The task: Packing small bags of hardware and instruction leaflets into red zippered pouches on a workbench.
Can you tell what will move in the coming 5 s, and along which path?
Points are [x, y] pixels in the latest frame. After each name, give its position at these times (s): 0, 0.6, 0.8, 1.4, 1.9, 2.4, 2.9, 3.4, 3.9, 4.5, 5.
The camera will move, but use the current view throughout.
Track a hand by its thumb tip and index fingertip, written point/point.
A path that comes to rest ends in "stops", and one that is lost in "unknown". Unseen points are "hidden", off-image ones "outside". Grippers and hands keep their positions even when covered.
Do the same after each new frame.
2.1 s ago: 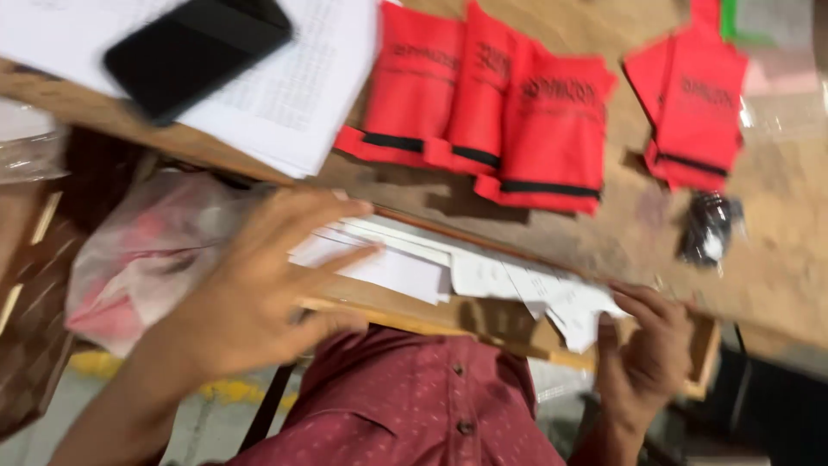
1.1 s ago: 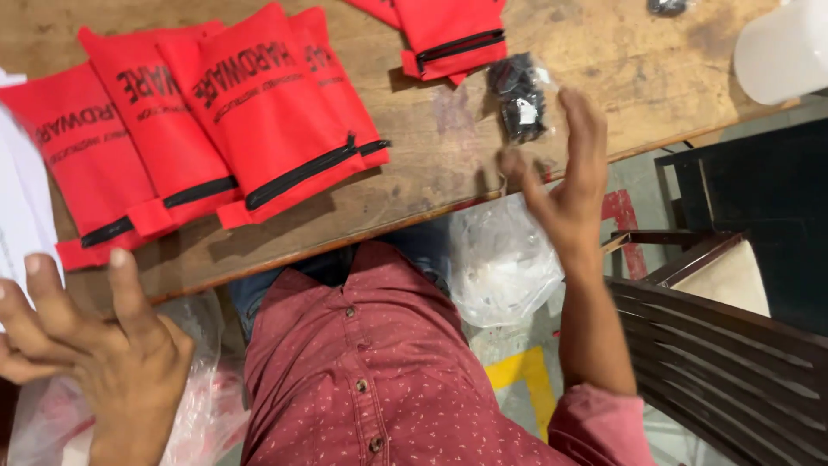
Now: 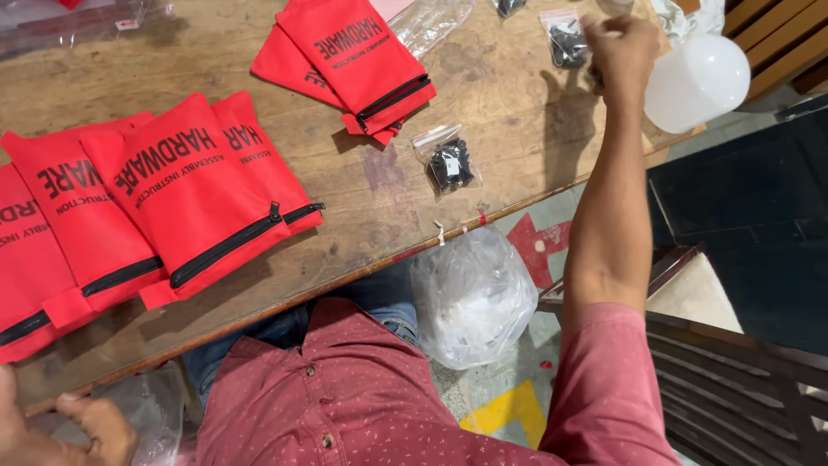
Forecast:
red zippered hardware pouch: [358, 58] [358, 58] [358, 58] [358, 58] [355, 36] [344, 22] [314, 20] [332, 10] [332, 29] [346, 35] [345, 50]
small clear bag of black hardware: [599, 71] [577, 52] [566, 57] [494, 86] [497, 107] [456, 91] [406, 104] [408, 67] [402, 70] [395, 73] hidden
left hand: [73, 400]/[32, 375] [142, 385]/[95, 379] [249, 327]/[234, 308] [304, 283]/[317, 257] [390, 92]/[391, 75] [387, 71]/[382, 66] [387, 57]/[379, 52] [386, 64]/[376, 52] [408, 51]/[413, 35] [365, 112]/[351, 109] [377, 122]/[355, 119]
right hand: [590, 13]/[597, 26] [585, 28]/[583, 25] [589, 41]/[573, 34] [517, 58]/[474, 33] [549, 87]/[489, 70] [471, 72]/[438, 68] [404, 73]/[390, 62] [421, 76]/[412, 54] [392, 63]/[382, 57] [404, 84]/[402, 66] [391, 72]/[389, 72]

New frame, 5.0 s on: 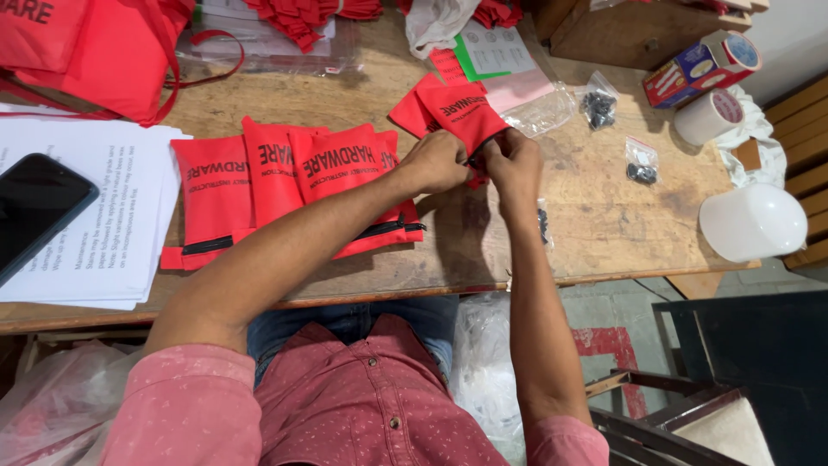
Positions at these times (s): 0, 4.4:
right hand: [494, 139]/[491, 138] [487, 316]/[490, 300]

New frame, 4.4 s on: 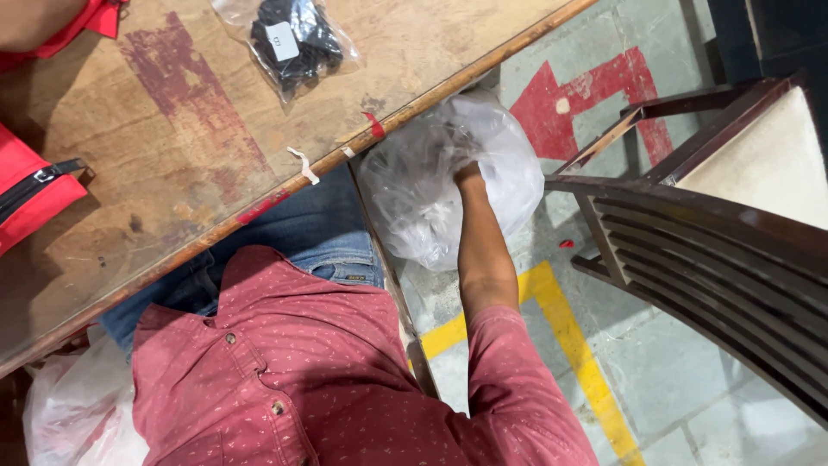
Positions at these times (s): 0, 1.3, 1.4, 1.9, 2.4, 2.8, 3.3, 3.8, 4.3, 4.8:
instruction leaflet in clear plastic sleeve: hidden [587, 168] [605, 192] [284, 309] [114, 369] outside [166, 425] [158, 252] [157, 424] [155, 383]
right hand: [446, 147]/[445, 127] [577, 195]/[589, 182] [624, 222]/[636, 202] [425, 231]/[400, 216] [440, 409]/[471, 401] outside [197, 385]/[175, 321] [287, 192]/[300, 178] [224, 430]/[186, 344] [244, 328]/[271, 328]

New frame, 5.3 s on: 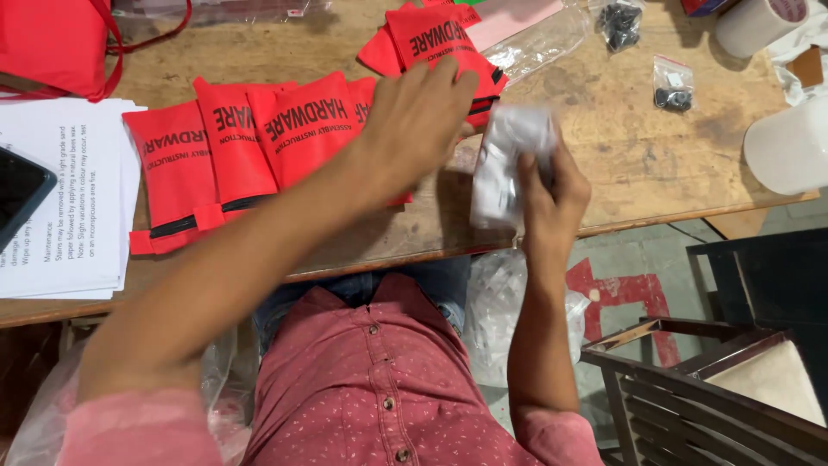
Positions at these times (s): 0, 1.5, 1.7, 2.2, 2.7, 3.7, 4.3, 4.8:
red zippered hardware pouch: [442, 52] [427, 46] [428, 52] [423, 57] [418, 50] [426, 77] [429, 85] [433, 78]
instruction leaflet in clear plastic sleeve: [511, 166] [460, 121] [477, 116] hidden hidden [451, 131] [448, 145] [452, 144]
left hand: [460, 125]/[464, 83] [450, 99]/[452, 85] [456, 98]/[458, 76] [464, 91]/[459, 88] [463, 89]/[467, 74] [421, 145]/[431, 94] [414, 143]/[424, 140] [421, 149]/[436, 108]
right hand: [519, 157]/[536, 130] [463, 104]/[467, 86] [479, 93]/[509, 84] [468, 105]/[472, 97] [449, 130]/[446, 96] [431, 166]/[446, 135] [467, 169]/[453, 132] [480, 159]/[473, 143]

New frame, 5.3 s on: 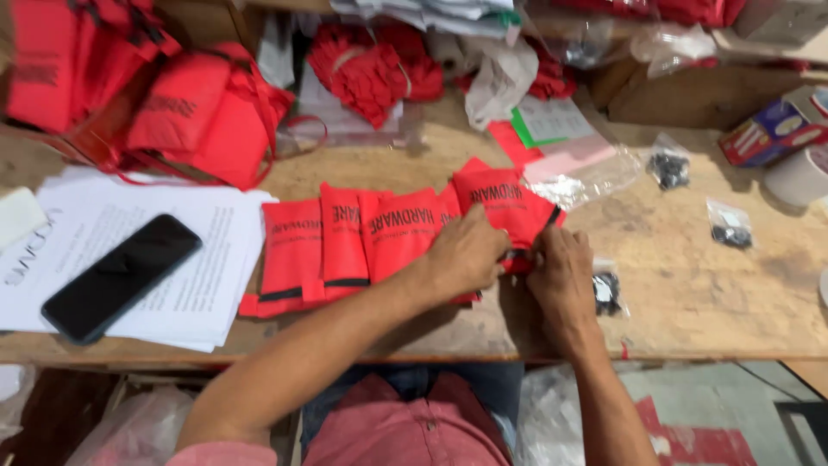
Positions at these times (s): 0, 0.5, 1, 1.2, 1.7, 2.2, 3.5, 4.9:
red zippered hardware pouch: [498, 203] [488, 204] [499, 206] [497, 209] [498, 206] [500, 213] [349, 136] [349, 136]
small labelled bag of black hardware: [605, 290] [605, 290] [605, 290] [605, 290] [605, 290] [605, 290] [561, 272] [482, 309]
small zip bag of black hardware: [730, 227] [730, 227] [730, 227] [730, 227] [730, 227] [730, 227] [730, 227] [683, 227]
left hand: [496, 276]/[499, 252] [486, 263]/[492, 252] [481, 262]/[475, 217] [468, 264]/[474, 224] [454, 255]/[471, 212] [458, 245]/[461, 216] outside/[520, 455] [453, 281]/[496, 282]
right hand: [537, 257]/[536, 247] [514, 272]/[508, 257] [528, 262]/[523, 247] [513, 265]/[504, 233] [477, 263]/[478, 244] [557, 238]/[557, 237] [541, 287]/[565, 238] [673, 236]/[683, 241]

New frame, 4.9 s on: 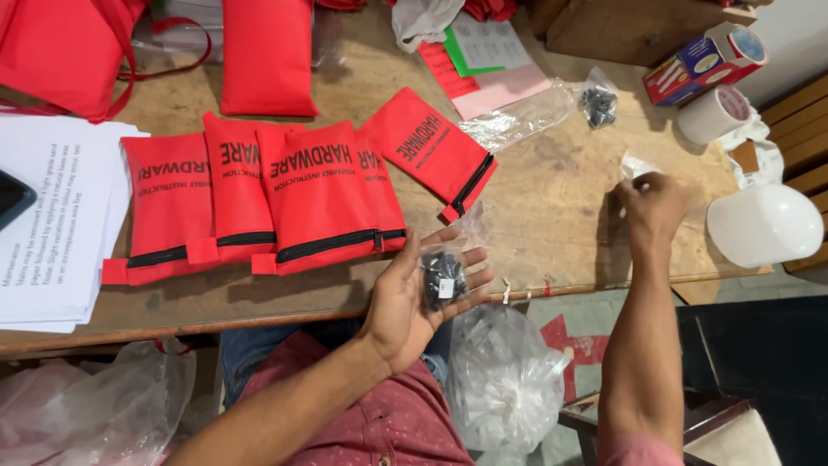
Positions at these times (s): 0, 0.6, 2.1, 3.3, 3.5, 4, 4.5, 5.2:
red zippered hardware pouch: [430, 149] [430, 149] [439, 168] [463, 174] [463, 179] [443, 174] stops
small labelled bag of black hardware: [442, 276] [487, 269] [501, 229] hidden hidden hidden hidden hidden
small zip bag of black hardware: [638, 176] [506, 258] [522, 226] hidden hidden hidden hidden hidden
left hand: [407, 240]/[454, 238] [468, 218]/[490, 224] [464, 201]/[459, 201] [483, 225]/[485, 215] [478, 221]/[478, 214] [488, 222]/[489, 204] [480, 222]/[483, 193] [460, 229]/[466, 198]
right hand: [623, 183]/[631, 189] [505, 262]/[533, 213] [500, 232]/[519, 209] [490, 231]/[491, 217] [493, 230]/[496, 216] [504, 215]/[535, 192] [520, 198]/[534, 190] [556, 205]/[492, 176]

